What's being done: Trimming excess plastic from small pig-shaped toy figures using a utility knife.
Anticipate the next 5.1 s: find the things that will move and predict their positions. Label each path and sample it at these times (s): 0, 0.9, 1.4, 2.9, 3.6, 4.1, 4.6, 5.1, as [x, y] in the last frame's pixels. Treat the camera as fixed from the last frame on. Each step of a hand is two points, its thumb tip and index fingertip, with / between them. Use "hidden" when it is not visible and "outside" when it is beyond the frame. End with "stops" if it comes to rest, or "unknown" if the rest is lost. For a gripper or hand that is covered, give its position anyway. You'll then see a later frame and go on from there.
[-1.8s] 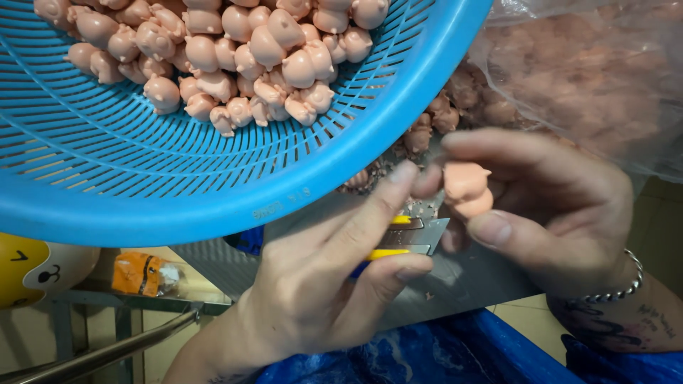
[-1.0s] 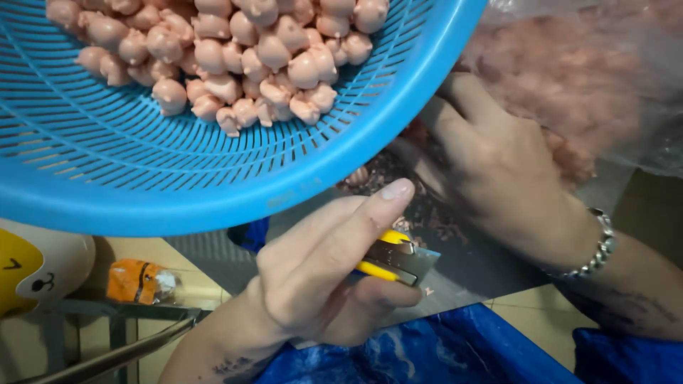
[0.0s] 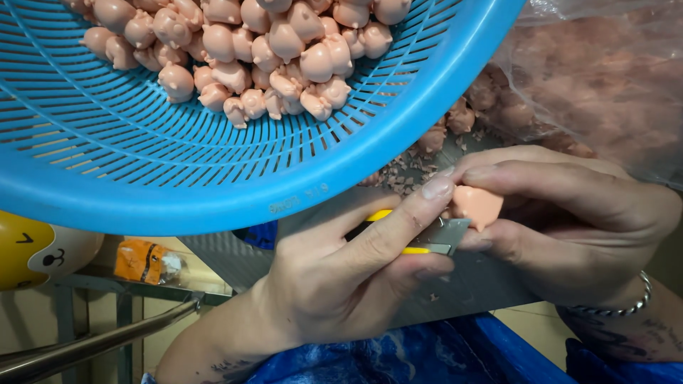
right hand: [466, 242]/[483, 179] [468, 253]/[480, 190] [473, 252]/[484, 188] [516, 214]/[487, 164] [507, 199]/[479, 161] [504, 207]/[475, 171] [496, 201]/[468, 166] [498, 210]/[469, 173]

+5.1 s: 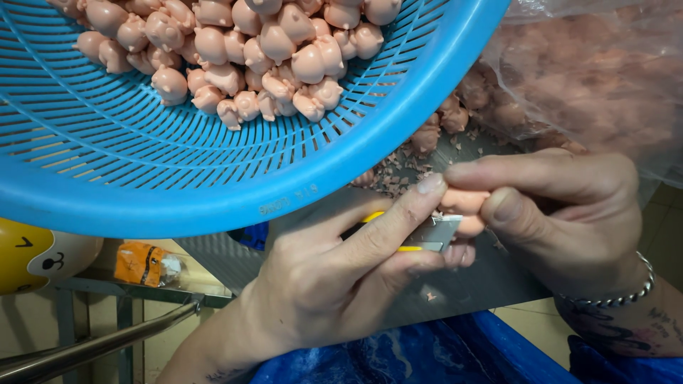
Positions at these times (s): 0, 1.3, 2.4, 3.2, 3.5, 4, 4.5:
yellow utility knife: [417, 234] [402, 243] [415, 236] stops
pink toy pig: [464, 211] [358, 68] stops
pink toy pig: [425, 137] [454, 167] [471, 212] [467, 204] [464, 209] stops
left hand: [428, 257]/[440, 192] [429, 263]/[414, 177] [437, 255]/[446, 197] [428, 259]/[436, 186] [433, 264]/[438, 188] [426, 260]/[449, 190] [432, 258]/[447, 195]
right hand: [492, 209]/[464, 172] [455, 206]/[452, 140] [465, 248]/[456, 191] [483, 249]/[457, 162] [478, 249]/[453, 168] [488, 248]/[459, 165] [485, 248]/[461, 166]

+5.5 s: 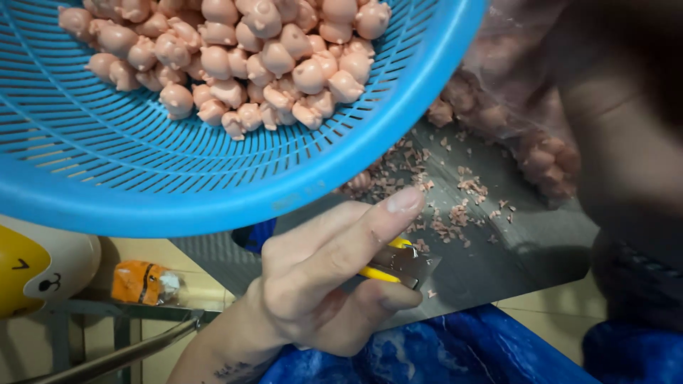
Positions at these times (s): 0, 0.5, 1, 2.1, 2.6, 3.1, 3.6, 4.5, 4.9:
yellow utility knife: [392, 262] [384, 245] [398, 230] [400, 229] [402, 229] [402, 228] [404, 231] [373, 257] [365, 278]
pink toy pig: [440, 112] [447, 158] [454, 197] [448, 193] [447, 200] [445, 206] [446, 206] hidden hidden
left hand: [413, 280]/[407, 198] [405, 264]/[396, 185] [421, 251]/[408, 180] [412, 247]/[418, 175] [416, 243]/[415, 174] [423, 245]/[416, 176] [416, 248]/[420, 179] [379, 271]/[379, 196] [382, 305]/[381, 208]
right hand: [477, 110]/[445, 52] [425, 160]/[426, 128] [453, 232]/[454, 169] [472, 198]/[439, 142] [476, 202]/[443, 164] [474, 209]/[443, 170] [471, 210]/[443, 168] [457, 71]/[446, 77] [383, 194]/[367, 147]

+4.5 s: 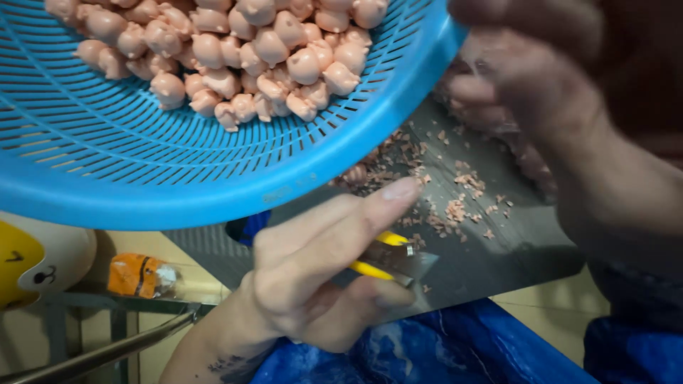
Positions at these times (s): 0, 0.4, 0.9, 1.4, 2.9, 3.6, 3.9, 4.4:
yellow utility knife: [386, 258] [379, 281] [384, 249] [412, 226] [419, 232] stops
pink toy pig: hidden hidden hidden [453, 191] [465, 191] [461, 199] [466, 203] [468, 200]
left hand: [392, 273]/[395, 194] [398, 309]/[398, 208] [403, 264]/[397, 184] [441, 240]/[426, 168] [446, 253]/[429, 164] [439, 250]/[440, 174] [435, 255]/[445, 189] [441, 258]/[449, 185]
right hand: [480, 65]/[467, 72] [395, 192]/[381, 143] [417, 204]/[394, 152] [460, 227]/[453, 166] [497, 207]/[467, 152] [491, 209]/[456, 160] [491, 212]/[460, 169] [495, 213]/[451, 167]

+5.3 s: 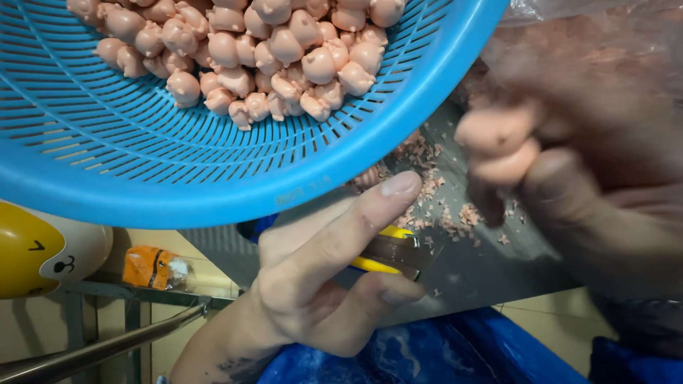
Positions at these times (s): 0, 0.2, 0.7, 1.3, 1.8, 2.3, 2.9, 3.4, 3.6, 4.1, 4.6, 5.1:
yellow utility knife: [388, 252] [375, 258] [376, 255] [393, 225] [431, 234] [441, 222] [435, 219] [436, 220] [436, 221] [438, 219] [435, 216] [431, 216]
pink toy pig: [498, 144] [378, 8] [341, 30] stops
pink toy pig: hidden hidden hidden [443, 162] [472, 176] [481, 188] [476, 177] [477, 180] [476, 182] [480, 181] [481, 181] [479, 190]
left hand: [417, 275]/[406, 185] [401, 286]/[388, 189] [399, 272]/[393, 190] [422, 245]/[402, 167] [472, 267]/[423, 159] [468, 245]/[458, 173] [461, 239]/[449, 160] [463, 250]/[452, 165] [462, 246]/[459, 166] [457, 238]/[457, 163] [463, 239]/[464, 160] [453, 243]/[461, 169]
right hand: [531, 164]/[518, 71] [489, 69]/[476, 79] [404, 182]/[395, 108] [479, 182]/[439, 126] [486, 214]/[486, 139] [487, 225]/[496, 159] [487, 212]/[488, 147] [497, 217]/[466, 142] [497, 217]/[463, 143] [499, 222]/[472, 142] [501, 215]/[468, 140] [499, 228]/[472, 149]

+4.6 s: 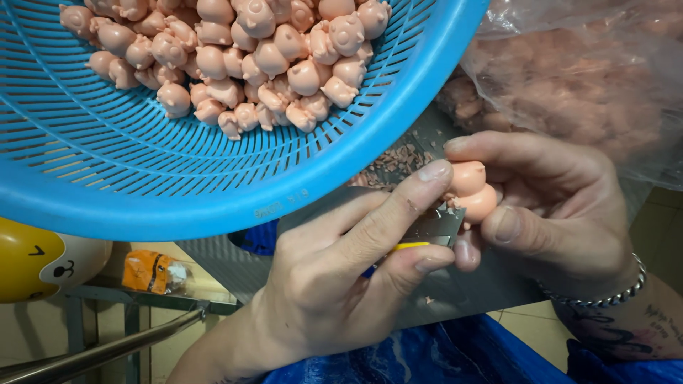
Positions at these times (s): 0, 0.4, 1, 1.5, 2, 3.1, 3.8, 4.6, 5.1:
yellow utility knife: [419, 229] [415, 229] [370, 259] [333, 290] [358, 250] [399, 233] [415, 238] [417, 238] [410, 238]
pink toy pig: [470, 192] [468, 201] [453, 171] [360, 56] stops
pink toy pig: hidden hidden hidden hidden [406, 180] [461, 219] [461, 206] [468, 210] [467, 206]
left hand: [447, 252]/[448, 174] [437, 256]/[446, 182] [400, 285]/[385, 187] [348, 317]/[360, 210] [383, 268]/[368, 186] [429, 258]/[384, 164] [439, 265]/[423, 181] [434, 264]/[434, 187] [432, 270]/[425, 184]
right hand: [490, 227]/[459, 150] [488, 240]/[463, 159] [483, 204]/[454, 113] [438, 158]/[424, 131] [412, 206]/[407, 128] [443, 251]/[469, 189] [489, 207]/[458, 166] [487, 212]/[458, 168] [495, 202]/[452, 159]

